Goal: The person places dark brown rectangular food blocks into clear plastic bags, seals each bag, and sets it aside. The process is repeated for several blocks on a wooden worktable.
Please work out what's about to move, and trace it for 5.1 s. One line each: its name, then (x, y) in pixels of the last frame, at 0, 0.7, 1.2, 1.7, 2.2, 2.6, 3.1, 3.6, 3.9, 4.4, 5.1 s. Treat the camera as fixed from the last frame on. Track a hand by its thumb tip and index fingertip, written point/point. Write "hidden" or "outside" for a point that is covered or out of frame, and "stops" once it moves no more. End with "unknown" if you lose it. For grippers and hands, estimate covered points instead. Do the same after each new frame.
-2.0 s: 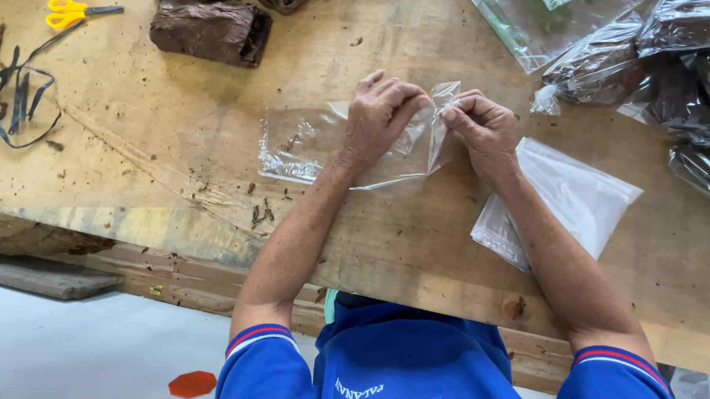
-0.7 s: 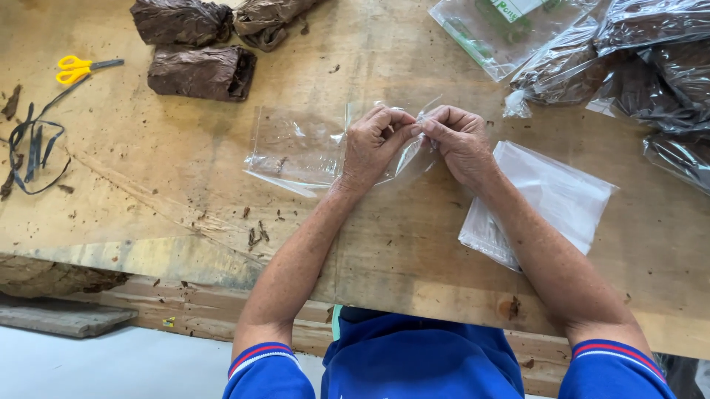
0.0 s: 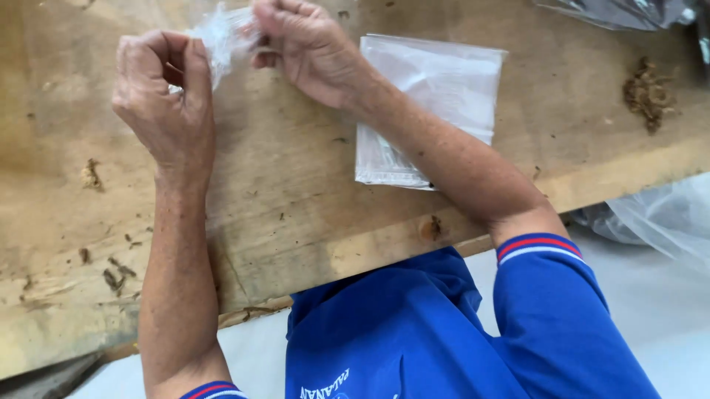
clear plastic bag: (220, 33) (202, 49) (193, 33) (253, 41) (231, 36) (266, 12) (202, 37) (177, 32) (189, 48) (184, 41) (145, 23)
left hand: (188, 38)/(189, 52) (213, 63)/(194, 70) (167, 48)/(155, 45) (247, 85)/(241, 81) (190, 51)/(197, 65) (280, 103)/(278, 103) (169, 45)/(183, 48) (137, 38)/(162, 45) (153, 34)/(173, 43) (152, 23)/(175, 36) (144, 34)/(164, 26)
right hand: (259, 12)/(255, 19) (253, 25)/(251, 40) (238, 79)/(254, 52) (276, 10)/(273, 12) (241, 65)/(266, 78) outside/(288, 11) (232, 55)/outside (180, 94)/(158, 86) (197, 246)/(199, 226) (284, 272)/(272, 273) (182, 82)/(155, 68)

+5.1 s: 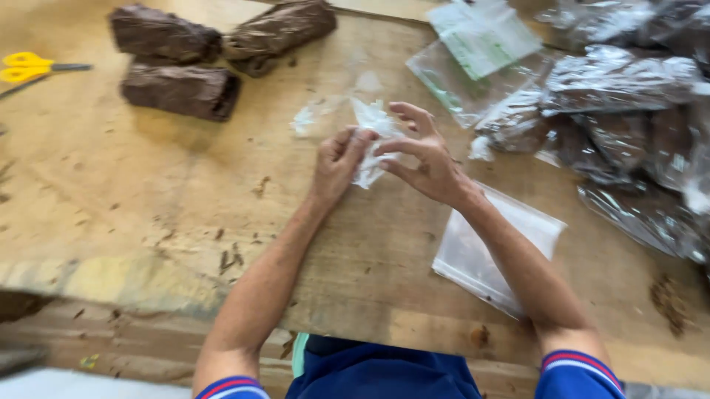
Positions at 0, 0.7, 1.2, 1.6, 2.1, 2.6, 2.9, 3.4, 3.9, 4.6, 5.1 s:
clear plastic bag: (357, 124) (372, 121) (377, 112) (392, 122) stops
dark brown folded block: (180, 90) (180, 90) (180, 90) (180, 90) (225, 111) (265, 143) (255, 156) (267, 179) (297, 190) (306, 208) (309, 208)
left hand: (368, 130)/(377, 130) (430, 176)/(437, 169) (410, 179)/(416, 164) (172, 114)/(184, 63) (214, 118)/(222, 97) (260, 129)/(265, 112) (248, 122)/(252, 124) (269, 166)/(279, 153) (322, 178)/(312, 156) (318, 225)/(317, 177) (313, 228)/(313, 192)
right hand: (381, 159)/(375, 147) (398, 154)/(396, 143) (408, 142)/(403, 137) (413, 138)/(410, 130) (413, 138)/(409, 132) (399, 149)/(400, 149) (392, 149)/(399, 144) (385, 146)/(387, 134) (334, 175)/(340, 160) (348, 234)/(352, 172) (354, 223)/(359, 179)

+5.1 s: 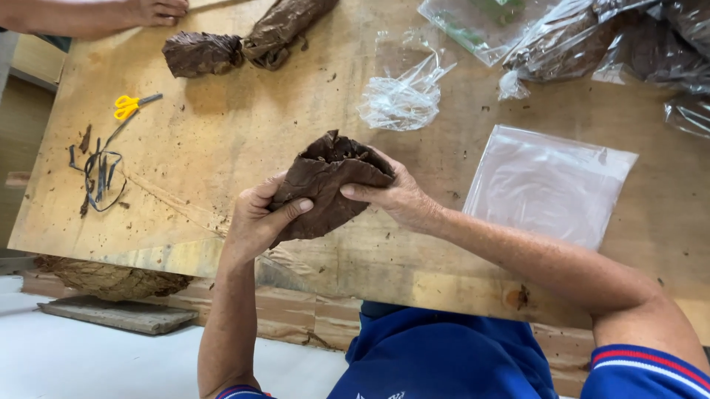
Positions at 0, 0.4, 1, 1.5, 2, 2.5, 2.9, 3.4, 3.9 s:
clear plastic bag: (404, 86) (404, 86) (393, 84) (413, 63) (407, 64) (375, 79) (377, 90) (370, 78) (413, 76)
dark brown folded block: (330, 186) (331, 207) (331, 179) (357, 173) (386, 177) (369, 170) (367, 166) (358, 157) (402, 160)
left hand: (311, 205)/(306, 172) (313, 224)/(303, 166) (324, 180)/(307, 150) (352, 168)/(336, 129) (370, 169)/(378, 137) (363, 160)/(357, 135) (357, 151)/(352, 135) (345, 146)/(337, 140) (398, 154)/(404, 108)
right hand: (337, 195)/(338, 153) (340, 199)/(340, 153) (362, 89)/(388, 61) (347, 92)/(358, 103) (358, 128)/(368, 127) (380, 140)/(374, 123) (392, 143)/(391, 139) (400, 150)/(399, 150) (408, 85)/(422, 86)

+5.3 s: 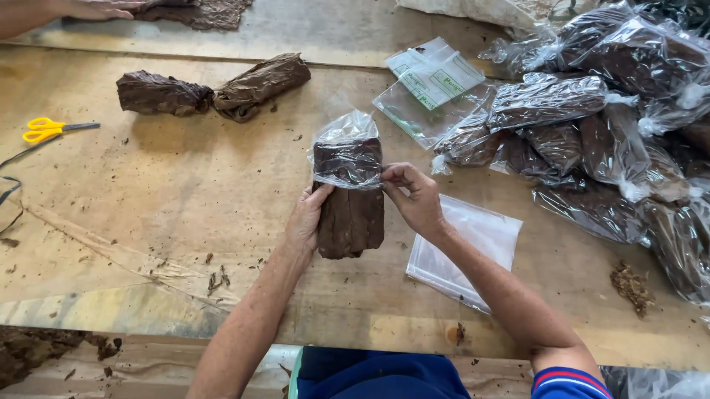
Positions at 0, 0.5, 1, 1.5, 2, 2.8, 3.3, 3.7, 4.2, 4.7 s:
clear plastic bag: (346, 150) (346, 150) (357, 124) (373, 119) (363, 90) (331, 115) (341, 143) (340, 145) (374, 163) (363, 153)
dark brown folded block: (349, 197) (349, 196) (364, 184) (370, 157) (347, 124) (319, 145) (335, 174) (329, 167) (355, 179) (354, 161)
left hand: (339, 177)/(335, 183) (334, 176)/(332, 169) (335, 181)/(322, 162) (327, 163)/(320, 161) (320, 170)/(323, 154) (293, 188)/(301, 163) (320, 213)/(337, 193) (315, 207)/(330, 186) (335, 223)/(325, 214) (331, 182)/(322, 176)
right hand: (384, 184)/(383, 174) (379, 219)/(379, 209) (365, 206)/(375, 183) (369, 175)/(380, 161) (361, 149)/(376, 135) (350, 169)/(355, 155) (341, 188)/(344, 178) (330, 199)/(337, 198) (324, 201)/(330, 197) (293, 227)/(298, 215)

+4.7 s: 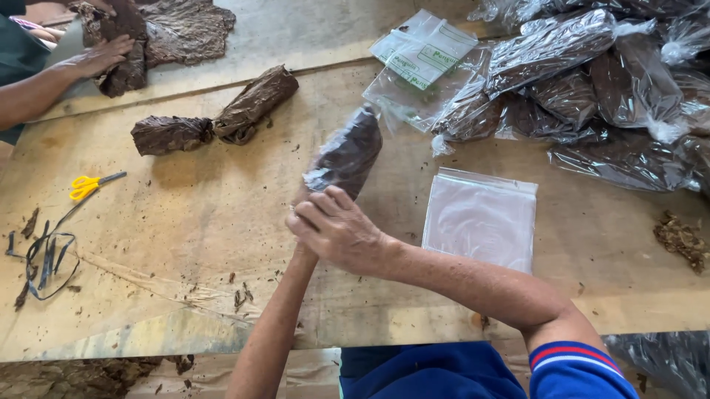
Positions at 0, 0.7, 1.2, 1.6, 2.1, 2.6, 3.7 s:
clear plastic bag: (348, 150) (304, 153) (310, 163) (342, 182) (341, 173) (337, 183) (337, 219)
dark brown folded block: (345, 158) (302, 161) (310, 163) (342, 182) (342, 173) (340, 171) (354, 200)
left hand: (326, 183)/(318, 179) (279, 175)/(300, 167) (324, 189)/(286, 168) (368, 223)/(374, 183) (368, 218)/(367, 168) (358, 192)/(366, 157) (349, 248)/(379, 211)
right hand: (290, 234)/(294, 222) (309, 227)/(316, 225) (325, 199)/(344, 162) (342, 231)/(345, 199) (344, 230)/(346, 204) (334, 246)/(338, 245) (353, 146)/(360, 149)

